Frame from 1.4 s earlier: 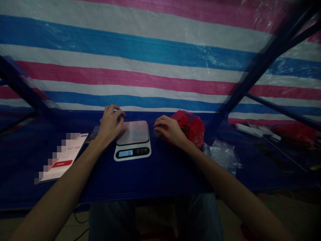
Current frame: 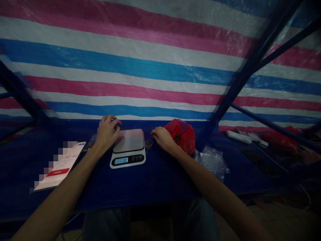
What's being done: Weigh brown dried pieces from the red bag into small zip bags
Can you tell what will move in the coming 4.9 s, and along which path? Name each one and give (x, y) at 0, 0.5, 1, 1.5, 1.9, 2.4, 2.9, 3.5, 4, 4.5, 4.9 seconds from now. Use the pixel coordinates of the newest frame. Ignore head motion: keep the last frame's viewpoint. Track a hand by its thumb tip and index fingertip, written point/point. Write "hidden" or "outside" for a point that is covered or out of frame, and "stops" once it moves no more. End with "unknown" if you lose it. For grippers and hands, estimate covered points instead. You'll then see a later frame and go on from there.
right hand: (153, 134)/(151, 136) (156, 134)/(152, 134) (167, 155)/(166, 158) (147, 147)/(148, 146) (157, 148)/(156, 148) (157, 143)/(155, 144) (181, 143)/(178, 136) (179, 128)/(175, 129) (155, 141)/(152, 143) (153, 144)/(151, 146) (155, 145)/(153, 146)

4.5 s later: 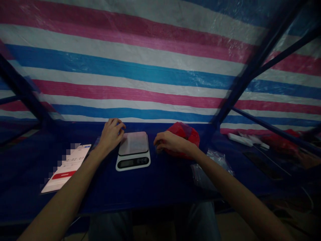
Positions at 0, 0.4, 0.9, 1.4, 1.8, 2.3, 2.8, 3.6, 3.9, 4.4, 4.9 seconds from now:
left hand: (122, 129)/(125, 129) (122, 128)/(125, 128) (121, 129)/(125, 129) (121, 129)/(124, 129) (127, 129)/(130, 130) (128, 131)/(131, 130) stops
right hand: (158, 147)/(156, 148) (159, 147)/(157, 149) (159, 146)/(156, 147) (174, 131)/(170, 134) (179, 143)/(176, 142) (164, 138)/(161, 138) (159, 146)/(154, 145) (160, 147)/(160, 149) (159, 143)/(157, 143) (165, 154)/(164, 156) (160, 146)/(161, 147)

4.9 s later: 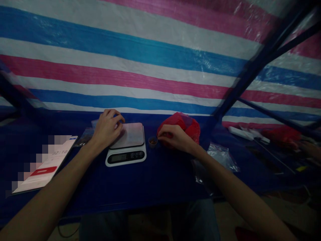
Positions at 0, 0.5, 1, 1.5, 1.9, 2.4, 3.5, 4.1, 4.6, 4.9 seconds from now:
right hand: (158, 139)/(158, 139) (158, 132)/(158, 133) (162, 130)/(160, 131) (173, 128)/(161, 128) (181, 135)/(179, 132) (183, 122)/(178, 124) (152, 139)/(148, 140) (164, 136)/(150, 139) (166, 135)/(152, 134) (155, 140)/(149, 133)

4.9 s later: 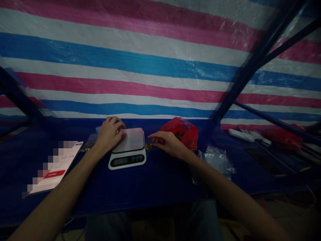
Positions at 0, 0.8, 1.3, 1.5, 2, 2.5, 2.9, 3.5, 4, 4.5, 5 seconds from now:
right hand: (154, 144)/(148, 138) (158, 145)/(157, 145) (149, 145)/(146, 142) (149, 151)/(142, 139) (178, 139)/(176, 136) (177, 125)/(173, 127) (153, 147)/(150, 149) (160, 138)/(152, 142) (179, 131)/(174, 136) (180, 130)/(177, 130) (179, 128)/(175, 129)

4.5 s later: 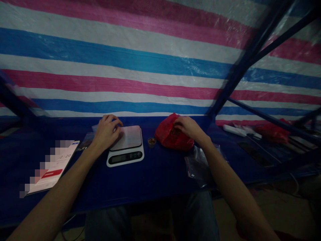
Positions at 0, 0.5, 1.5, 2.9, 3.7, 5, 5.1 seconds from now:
small metal cup: (151, 143) (151, 143) (151, 143) (151, 143) (145, 149) (128, 134) (129, 134)
left hand: (118, 126)/(122, 127) (119, 126)/(122, 127) (119, 127)/(122, 127) (114, 125)/(119, 125) (115, 126)/(120, 127) (95, 119)/(105, 116) (93, 120)/(102, 117)
right hand: (176, 127)/(173, 127) (175, 125)/(172, 126) (152, 137)/(151, 136) (173, 122)/(168, 121) (144, 153)/(144, 152) (129, 134)/(128, 123) (131, 135)/(128, 124)

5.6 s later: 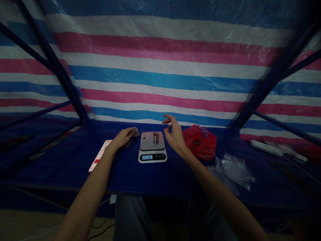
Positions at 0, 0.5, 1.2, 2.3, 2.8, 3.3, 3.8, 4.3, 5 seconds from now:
small brown dried piece: (144, 138) (144, 138) (144, 138) (144, 138) (143, 137) (144, 138) (155, 129) hidden hidden
left hand: (135, 133)/(138, 130) (119, 126)/(122, 118) (111, 129)/(113, 123) (127, 135)/(130, 130) (129, 136)/(131, 131) (132, 137)/(135, 130) (133, 137)/(137, 130) (134, 138)/(139, 131) (133, 132)/(137, 122)
right hand: (168, 129)/(162, 115) (135, 137)/(129, 130) (132, 133)/(128, 129) (158, 134)/(158, 132) (143, 138)/(142, 136) (145, 138)/(144, 136) (156, 128)/(155, 129) (147, 128)/(145, 129) (153, 133)/(152, 129)

